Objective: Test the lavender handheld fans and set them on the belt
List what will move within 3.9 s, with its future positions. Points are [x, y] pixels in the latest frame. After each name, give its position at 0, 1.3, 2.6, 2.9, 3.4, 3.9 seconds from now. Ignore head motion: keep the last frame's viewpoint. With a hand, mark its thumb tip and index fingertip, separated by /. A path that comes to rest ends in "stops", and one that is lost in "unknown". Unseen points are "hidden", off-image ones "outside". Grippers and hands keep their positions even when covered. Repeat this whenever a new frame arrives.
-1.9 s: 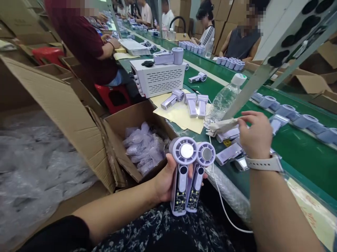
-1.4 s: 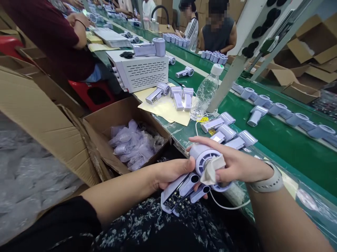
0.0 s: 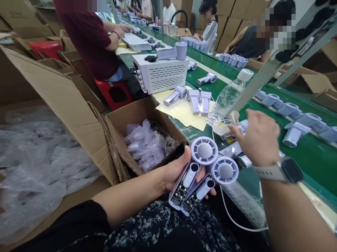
lavender handheld fan: [192, 170] [268, 184] [257, 180] [255, 179] [260, 184] [255, 185]
lavender handheld fan: [209, 183] [305, 214] [303, 222] [310, 221] [323, 233] [316, 232]
left hand: [184, 146]/[198, 182] [287, 218]/[270, 185] [276, 203]/[257, 179] [275, 209]/[257, 180] [277, 216]/[257, 185] [274, 214]/[254, 186]
right hand: [230, 121]/[240, 117] [301, 226]/[281, 209] [304, 228]/[279, 215] [313, 227]/[285, 215] [332, 238]/[302, 219] [335, 235]/[293, 220]

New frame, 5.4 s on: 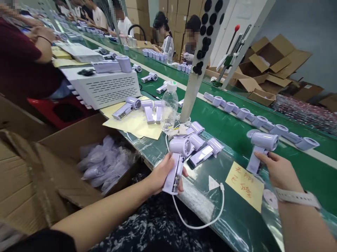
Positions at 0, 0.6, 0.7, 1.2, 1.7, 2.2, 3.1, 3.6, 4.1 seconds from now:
lavender handheld fan: [176, 163] [205, 220] [209, 234] [213, 235] [206, 226] [202, 221] outside [195, 235] hidden
lavender handheld fan: [260, 150] [243, 234] [243, 238] [253, 251] [242, 231] [232, 225] outside hidden hidden
left hand: [174, 159]/[178, 161] [203, 222]/[198, 198] [210, 247]/[205, 204] [211, 227]/[217, 217] [205, 238]/[202, 191] [203, 224]/[195, 192] outside [196, 183]/[185, 148] [168, 172]/[192, 178]
right hand: [253, 152]/[257, 156] outside/[225, 215] outside/[228, 225] outside [255, 225]/[232, 207] [239, 214]/[222, 204] outside unknown

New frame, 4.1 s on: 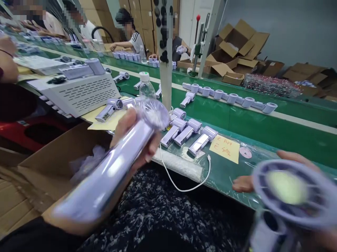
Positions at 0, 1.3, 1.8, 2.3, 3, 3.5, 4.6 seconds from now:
lavender handheld fan: [121, 157] [279, 175] stops
lavender handheld fan: [187, 132] [179, 145] [166, 139] [163, 143] [156, 147] [159, 146] [176, 155]
lavender handheld fan: [202, 142] [198, 143] [179, 135] [175, 138] [169, 139] [170, 139] [200, 159]
white charging cable: [184, 190] [184, 190] [173, 189] [158, 204] [160, 205] [194, 185] hidden
left hand: [133, 115]/[161, 128] [176, 141]/[186, 144] [146, 129]/[173, 139] [142, 131]/[170, 146] [133, 137]/[165, 152] [150, 139]/[169, 139] [183, 171]/[183, 159]

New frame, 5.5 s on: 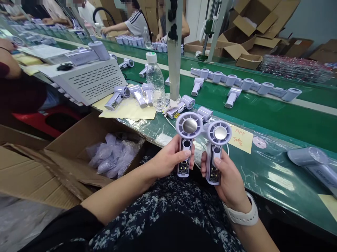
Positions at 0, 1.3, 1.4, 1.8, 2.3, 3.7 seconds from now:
lavender handheld fan: [186, 143] [192, 150] [194, 152] [189, 149] [184, 147] [214, 148]
lavender handheld fan: [216, 150] [219, 158] [226, 162] [219, 154] [224, 151] [247, 157]
left hand: [193, 152]/[190, 146] [190, 145]/[191, 139] [192, 152]/[192, 137] [198, 155]/[204, 150] [180, 140]/[198, 146] [219, 145]/[201, 140]
right hand: [214, 156]/[207, 153] [231, 152]/[214, 150] [236, 155]/[219, 152] [226, 150]/[212, 145] [225, 163]/[226, 144] [254, 146]/[245, 135]

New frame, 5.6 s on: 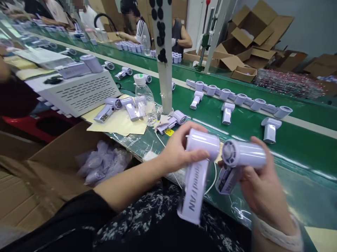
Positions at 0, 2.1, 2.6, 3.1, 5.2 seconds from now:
lavender handheld fan: [197, 174] [217, 160] [212, 164] [208, 167] hidden
lavender handheld fan: hidden [204, 173] [202, 179] [201, 185] hidden
white wiping cloth: hidden [184, 128] [205, 166] [200, 154] hidden
left hand: [210, 153]/[202, 133] [181, 126]/[178, 130] [211, 149]/[216, 136] [197, 129]/[200, 134] [175, 133]/[175, 124]

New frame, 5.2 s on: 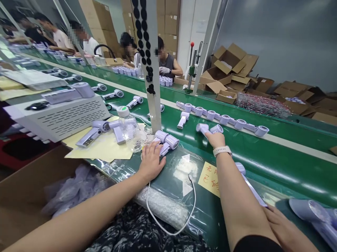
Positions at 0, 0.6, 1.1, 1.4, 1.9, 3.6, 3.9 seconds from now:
lavender handheld fan: [204, 130] [170, 157] [156, 158] [153, 155] [153, 156] [159, 170] [176, 191]
lavender handheld fan: [216, 132] [188, 154] [169, 154] [168, 150] [169, 152] [171, 164] [211, 182]
lavender handheld fan: [249, 182] [249, 182] [249, 182] [249, 182] [249, 182] [195, 169] [169, 159]
white charging cable: [171, 233] [171, 233] [176, 244] [176, 242] [160, 240] [186, 220] hidden
left hand: [165, 157]/[165, 148] [171, 155]/[177, 156] [140, 151]/[163, 160] [134, 146]/[162, 158] [139, 142]/[164, 156] [157, 175]/[170, 166] [172, 194]/[180, 174]
right hand: [204, 130]/[208, 129] [178, 173]/[178, 160] [187, 182]/[188, 185] [188, 193]/[190, 200] [170, 193]/[164, 201] [209, 170]/[208, 169] [184, 202]/[184, 185]

